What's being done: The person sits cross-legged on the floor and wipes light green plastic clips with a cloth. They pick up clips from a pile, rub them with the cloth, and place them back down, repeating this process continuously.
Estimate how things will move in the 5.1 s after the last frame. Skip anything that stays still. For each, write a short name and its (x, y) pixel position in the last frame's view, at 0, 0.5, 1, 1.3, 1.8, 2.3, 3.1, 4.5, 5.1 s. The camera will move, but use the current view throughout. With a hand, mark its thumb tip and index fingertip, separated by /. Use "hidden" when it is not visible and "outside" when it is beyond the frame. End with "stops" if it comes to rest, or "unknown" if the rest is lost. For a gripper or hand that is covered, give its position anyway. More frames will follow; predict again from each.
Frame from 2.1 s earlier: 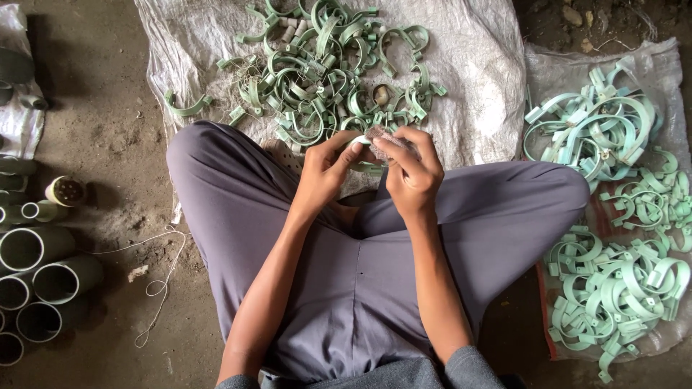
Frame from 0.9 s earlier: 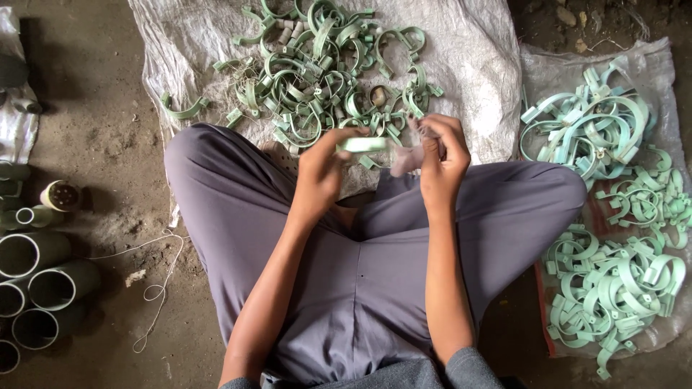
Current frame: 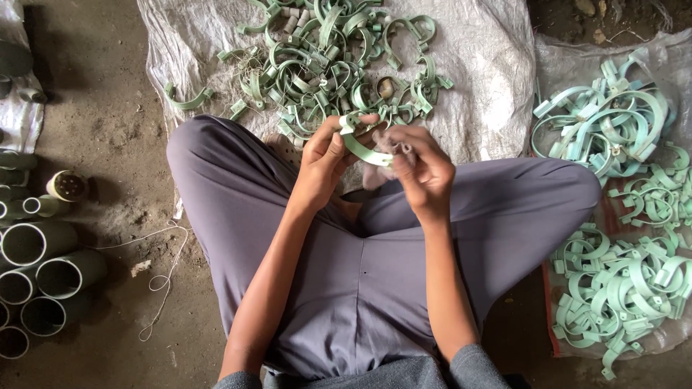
pinkish-brown cloth: (389, 157) (392, 188) (395, 172) (392, 159) (383, 151) (393, 150) (402, 199) (386, 201) (397, 183)
light green plastic clip: (359, 148) (366, 165) (374, 177) (382, 169) (371, 166) (366, 166) (376, 160) (384, 162) (372, 153)
left hand: (339, 131)/(361, 123) (361, 141)/(378, 135) (373, 155)/(385, 146) (350, 158)/(384, 142) (357, 156)/(366, 138) (383, 194)/(385, 133) (390, 194)/(393, 135) (381, 163)/(383, 129) (360, 136)/(368, 122)
right hand: (391, 153)/(389, 135) (415, 163)/(412, 151) (407, 153)/(379, 147) (404, 150)/(379, 138) (389, 152)/(366, 138) (404, 144)/(375, 139) (391, 170)/(374, 164) (383, 164)/(360, 156) (392, 144)/(378, 152)

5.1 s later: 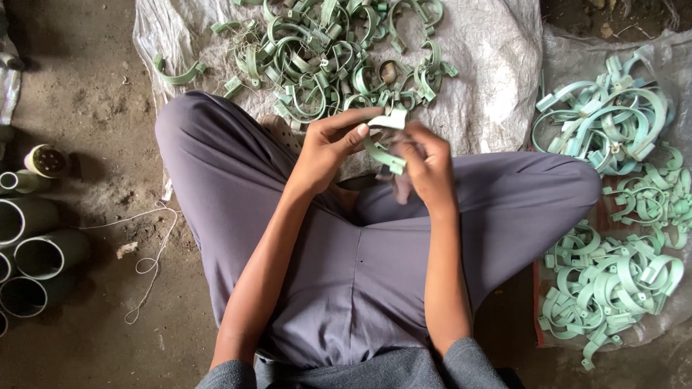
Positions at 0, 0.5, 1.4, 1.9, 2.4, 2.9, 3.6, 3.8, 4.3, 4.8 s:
pinkish-brown cloth: (403, 173) (393, 157) (407, 163) (422, 149) (413, 147) (430, 135) (424, 129) (398, 144) (397, 136) (392, 149)
light green plastic clip: (378, 140) (360, 117) (396, 136) (396, 134) (391, 138) (387, 130) (360, 125) (363, 128) (370, 133) (333, 124)
left hand: (368, 122)/(376, 107) (344, 108)/(348, 93) (393, 150)/(392, 128) (387, 143)/(387, 132) (384, 146)/(382, 136) (384, 144)/(376, 135) (366, 127)/(371, 137) (368, 135)/(371, 137) (371, 144)/(370, 135) (314, 109)/(335, 104)
right hand: (400, 132)/(385, 140) (401, 131)/(398, 110) (417, 124)/(414, 123) (439, 119)/(428, 117) (424, 125)/(407, 132) (440, 126)/(426, 124) (435, 124)/(413, 122) (422, 120)/(406, 123) (410, 130)/(385, 133) (415, 131)/(409, 121)

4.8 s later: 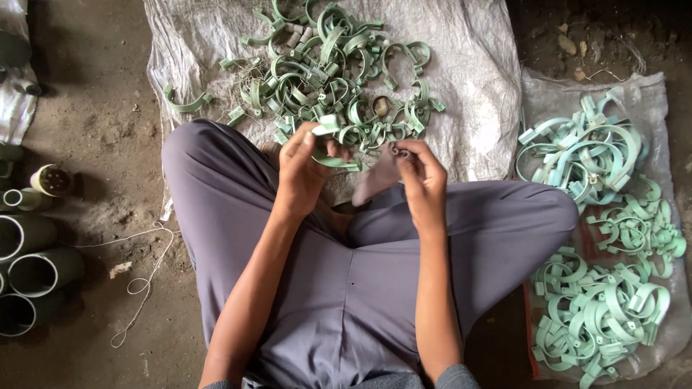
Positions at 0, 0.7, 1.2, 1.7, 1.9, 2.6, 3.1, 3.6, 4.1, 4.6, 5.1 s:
pinkish-brown cloth: (381, 173) (366, 162) (352, 207) (372, 201) (376, 204) (413, 186) (404, 187) (448, 191) (406, 167) (402, 197) (525, 302)
light green plastic clip: (327, 149) (345, 143) (368, 166) (368, 155) (370, 158) (397, 159) (450, 137) (517, 143) (380, 142) (392, 140) (567, 277)
left hand: (309, 136)/(329, 132) (324, 141)/(337, 135) (361, 165)/(379, 160) (327, 138)/(351, 116) (326, 136)/(362, 122) (255, 129)/(353, 110) (391, 203)/(381, 207) (384, 209)/(362, 224) (364, 155)/(370, 150) (357, 156)/(366, 146) (405, 176)/(409, 168)
right hand: (401, 157)/(395, 148) (393, 154)/(386, 140) (356, 166)/(355, 151) (371, 160)/(378, 142) (371, 160)/(382, 143) (414, 167)/(425, 157) (438, 150)/(437, 147) (501, 154)/(510, 154) (394, 152)/(405, 127) (414, 151)/(403, 156) (593, 294)/(566, 292)

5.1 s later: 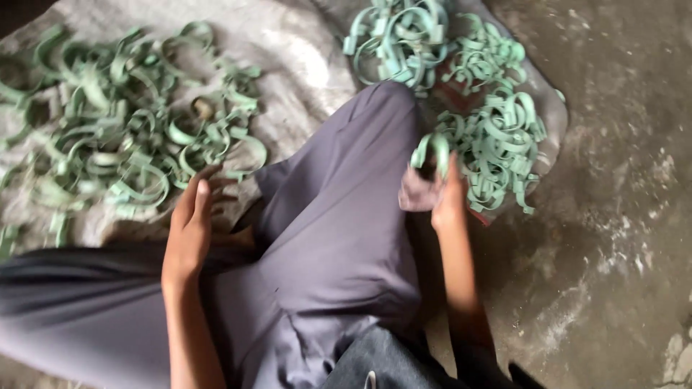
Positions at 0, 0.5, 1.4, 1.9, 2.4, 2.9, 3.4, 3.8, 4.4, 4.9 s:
pinkish-brown cloth: (419, 189) (479, 130) (342, 3) (180, 114) (183, 120) (191, 124) (201, 110) (193, 125) (192, 113) (211, 95)
light green plastic clip: (432, 147) (532, 84) hidden hidden hidden hidden hidden hidden hidden hidden
light green plastic clip: hidden hidden hidden hidden (217, 101) (218, 104) (176, 117) (169, 123) (145, 167) (120, 169)
left hand: (207, 181)/(219, 166) (228, 171)/(244, 161) (235, 213)/(226, 209) (234, 205)/(227, 201) (230, 205)/(227, 197) (227, 210)/(225, 202) (224, 209)/(220, 199) (208, 201)/(205, 193) (123, 190)/(95, 169) (132, 189)/(101, 175)
right hand: (454, 147)/(440, 158) (541, 106)/(531, 100) outside (199, 129)/(196, 106) (208, 135)/(211, 124) (210, 146)/(214, 130) (204, 116)/(206, 105) (198, 119)/(200, 112) (182, 152)/(183, 123) (199, 122)/(209, 97)

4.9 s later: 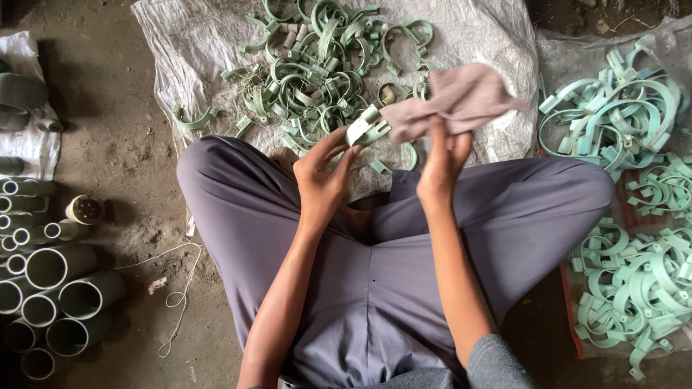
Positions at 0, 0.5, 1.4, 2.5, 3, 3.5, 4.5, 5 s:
pinkish-brown cloth: (454, 103) (427, 116) (399, 150) (368, 167) (364, 168) (372, 165) (377, 166) (384, 164)
light green plastic clip: (365, 128) (375, 141) (374, 149) (346, 147) (337, 146) (345, 145) (347, 146) (355, 148)
left hand: (359, 146)/(350, 124) (370, 153)/(364, 136) (370, 158)/(371, 142) (353, 149)/(363, 144) (344, 151)/(355, 142) (348, 145)/(353, 137) (355, 152)/(355, 135) (360, 157)/(360, 141)
right hand: (431, 120)/(447, 102) (418, 123)/(403, 118) (396, 159)/(400, 123) (367, 151)/(378, 165) (363, 152)/(379, 169) (380, 150)/(376, 162) (382, 149)/(368, 158) (373, 145)/(372, 143)

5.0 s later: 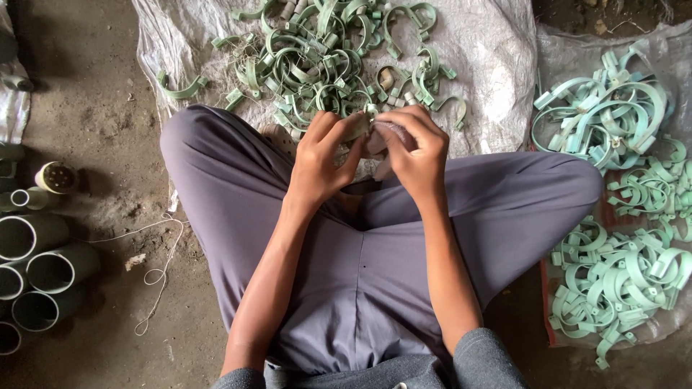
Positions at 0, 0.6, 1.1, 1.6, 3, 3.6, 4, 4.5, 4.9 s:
pinkish-brown cloth: (387, 143) (381, 140) (382, 141) (382, 145) (385, 139) (395, 137) (417, 126) (399, 136) (385, 149)
light green plastic clip: (358, 124) (359, 134) (362, 135) (360, 133) (355, 140) (360, 139) (373, 121) (367, 124) (361, 126)
left hand: (362, 134)/(364, 117) (365, 140)/(368, 124) (366, 140)/(367, 123) (366, 140)/(363, 124) (370, 137)/(364, 124) (373, 148)/(362, 117) (361, 137)/(358, 120) (352, 130)/(353, 120) (353, 131)/(351, 121)
right hand: (377, 122)/(376, 119) (378, 117)/(366, 123) (379, 120)/(365, 123) (382, 116)/(370, 116) (395, 126)/(370, 131) (388, 116)/(394, 103) (416, 103)/(420, 92) (395, 118)/(387, 102) (386, 132)/(371, 114)

